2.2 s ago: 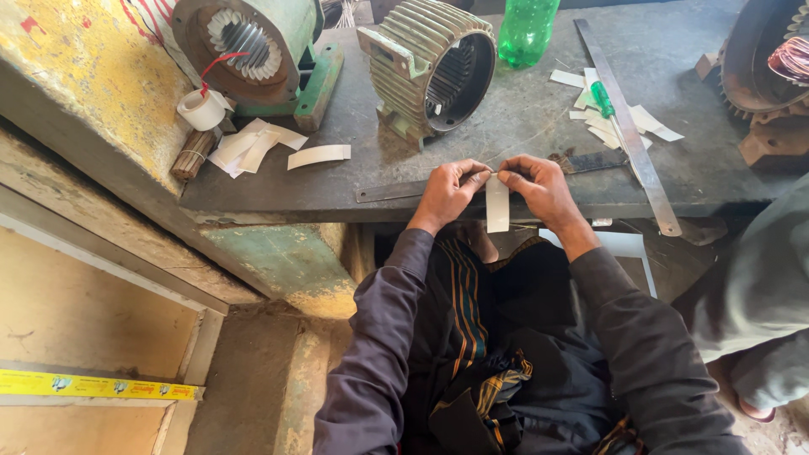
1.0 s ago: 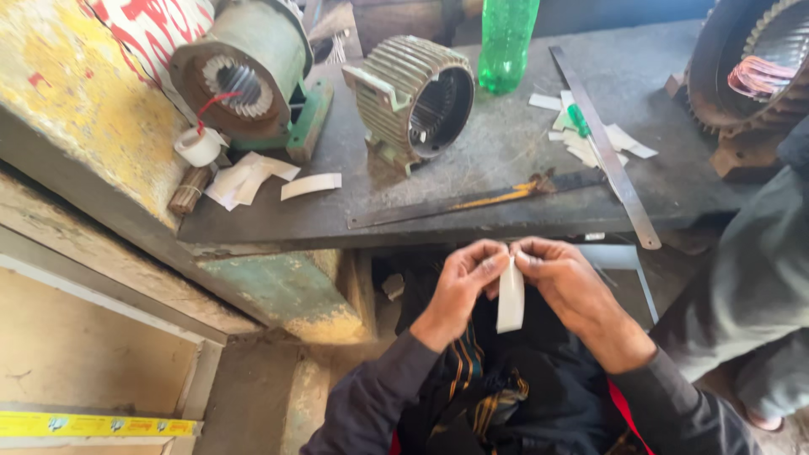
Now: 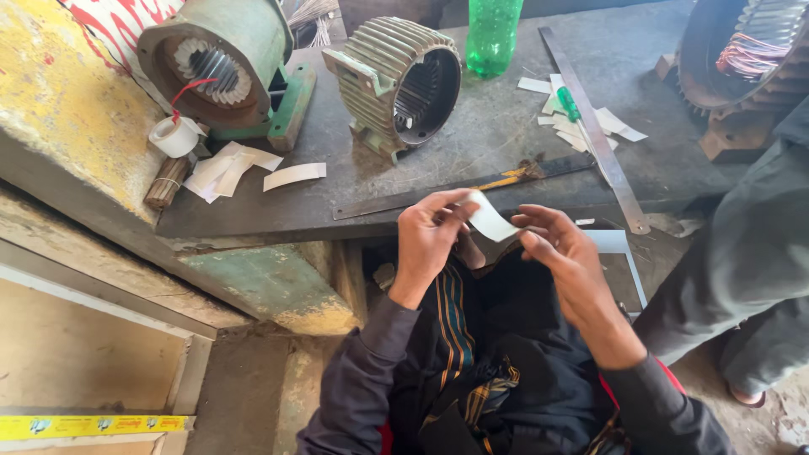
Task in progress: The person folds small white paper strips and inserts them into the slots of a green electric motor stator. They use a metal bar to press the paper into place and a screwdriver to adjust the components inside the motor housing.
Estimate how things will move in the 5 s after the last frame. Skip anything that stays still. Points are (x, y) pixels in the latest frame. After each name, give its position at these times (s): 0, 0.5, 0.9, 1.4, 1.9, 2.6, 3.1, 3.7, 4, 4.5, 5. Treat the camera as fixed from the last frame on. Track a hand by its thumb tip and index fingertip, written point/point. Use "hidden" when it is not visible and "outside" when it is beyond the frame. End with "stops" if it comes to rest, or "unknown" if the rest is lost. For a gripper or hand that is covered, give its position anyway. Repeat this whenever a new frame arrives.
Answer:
white paper strip: (489, 217) (490, 226) (483, 194) (486, 199) (493, 197) (496, 197) (489, 198) (484, 197) (482, 199) (485, 201) (488, 203)
left hand: (474, 202)/(471, 189) (488, 192)/(488, 184) (476, 165)/(479, 163) (478, 168)/(480, 166) (479, 167)/(479, 170) (484, 176)/(482, 170) (475, 174)/(476, 165) stops
right hand: (529, 236)/(522, 217) (500, 204)/(501, 194) (488, 170)/(491, 165) (486, 173)/(490, 167) (489, 171)/(490, 166) (492, 171)/(492, 165) (484, 175)/(485, 165) (488, 168)/(487, 163) stops

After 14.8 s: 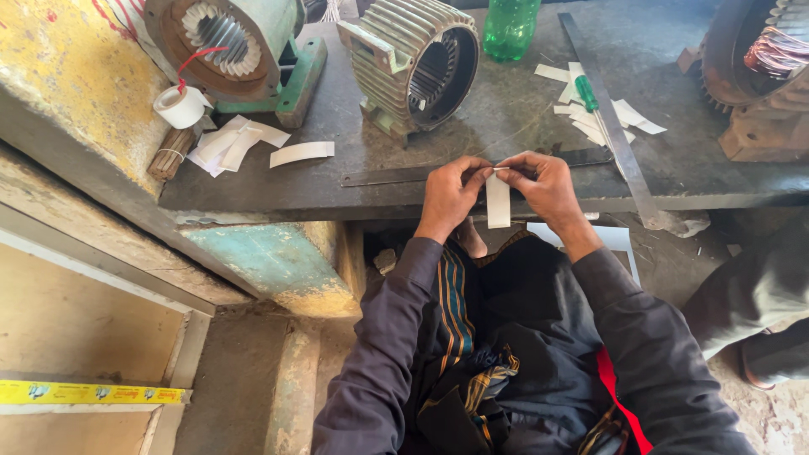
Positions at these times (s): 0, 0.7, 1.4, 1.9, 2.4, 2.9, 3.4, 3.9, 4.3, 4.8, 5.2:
white paper strip: (498, 200) (497, 199) (498, 201) (498, 201) (503, 203) (503, 200) (482, 173) (428, 154) (394, 179) (487, 296) (463, 277)
long steel ruler: (608, 119) (608, 119) (608, 119) (608, 119) (608, 119) (608, 119) (608, 119) (608, 119) (608, 119) (602, 113) (612, 101)
left hand: (491, 170)/(489, 166) (490, 169)/(486, 164) (487, 175)/(490, 170) (494, 179)/(492, 175) (489, 181)/(495, 174) (489, 173)/(494, 169) (476, 157)/(475, 155) (419, 146)/(421, 141) (384, 184)/(383, 178) (486, 298)/(490, 291) (464, 279)/(464, 272)
right hand: (500, 175)/(499, 168) (503, 171)/(503, 167) (505, 177)/(500, 173) (506, 177)/(503, 171) (507, 177)/(502, 175) (511, 173)/(507, 170) (503, 70)/(613, 40) (499, 115)/(499, 110) (506, 195)/(505, 184) (618, 217)/(621, 190) (670, 213)/(654, 180)

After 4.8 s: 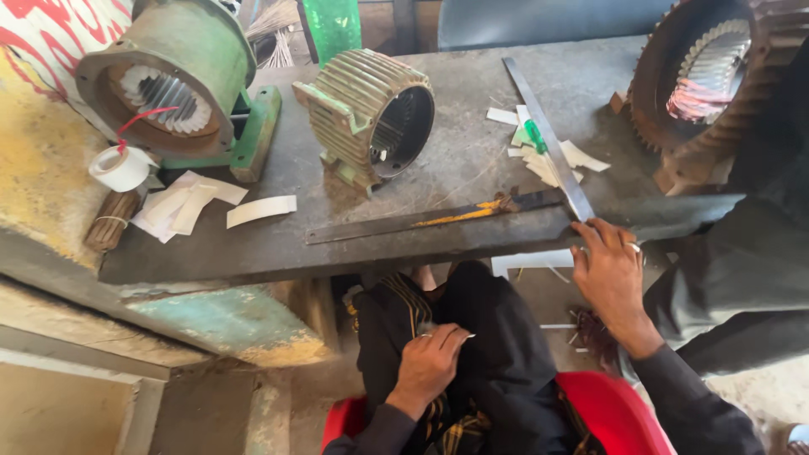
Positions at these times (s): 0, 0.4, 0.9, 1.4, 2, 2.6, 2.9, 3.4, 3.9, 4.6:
white paper strip: (463, 336) (437, 317) (458, 330) (417, 320) (284, 238) (320, 228) (322, 225) (326, 224) (316, 232) (318, 230)
dark and yellow hacksaw blade: (440, 220) (440, 220) (440, 220) (440, 220) (440, 210) (438, 206) (440, 206) (391, 224) (442, 203) (442, 185)
left hand: (462, 338)/(465, 332) (438, 319)/(438, 312) (456, 335)/(457, 327) (424, 319)/(423, 313) (313, 249)/(311, 233) (365, 246)/(349, 225) (370, 247)/(348, 222) (377, 257)/(360, 247) (379, 258)/(347, 230) (378, 257)/(346, 230)
right hand: (577, 251)/(578, 227) (622, 246)/(606, 216) (587, 254)/(580, 234) (482, 228)/(482, 203) (371, 225)/(369, 206) (360, 213)/(362, 202) (363, 209)/(354, 194) (333, 254)/(311, 235) (373, 224)/(366, 205) (405, 182)/(400, 172)

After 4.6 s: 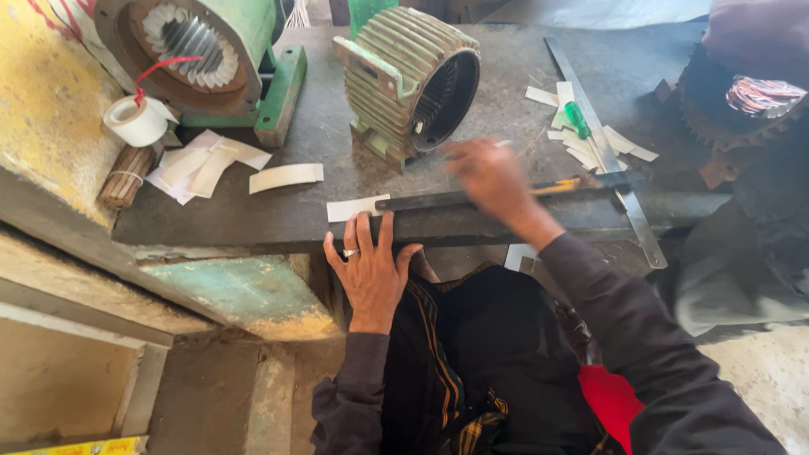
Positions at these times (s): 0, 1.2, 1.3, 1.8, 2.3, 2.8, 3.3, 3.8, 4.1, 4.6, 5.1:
white paper strip: (358, 209) (356, 211) (356, 212) (356, 210) (359, 210) (360, 207) (357, 212) (362, 216) (366, 215) (364, 216) (386, 199)
dark and yellow hacksaw blade: (518, 192) (518, 192) (518, 192) (518, 192) (518, 192) (496, 152) (481, 168) (489, 166) (498, 166) (501, 189) (518, 192)
long steel ruler: (603, 149) (603, 149) (603, 149) (599, 117) (600, 124) (605, 116) stops
left hand: (420, 241)/(387, 210) (418, 242)/(389, 211) (418, 243)/(389, 211) (418, 245)/(389, 213) (420, 241)/(390, 210) (422, 238)/(390, 207) (422, 241)/(388, 210) (417, 240)/(393, 212) (418, 240)/(395, 213) (395, 249)/(381, 218) (394, 200)/(378, 190)
right hand: (454, 163)/(449, 152) (625, 95)/(631, 89) (629, 136)/(635, 134) (587, 172)/(598, 149) (572, 173)/(576, 151) (418, 194)/(412, 172) (395, 198)/(390, 185) (398, 206)/(397, 190) (395, 197)/(394, 181) (399, 200)/(395, 192) (411, 210)/(396, 203)

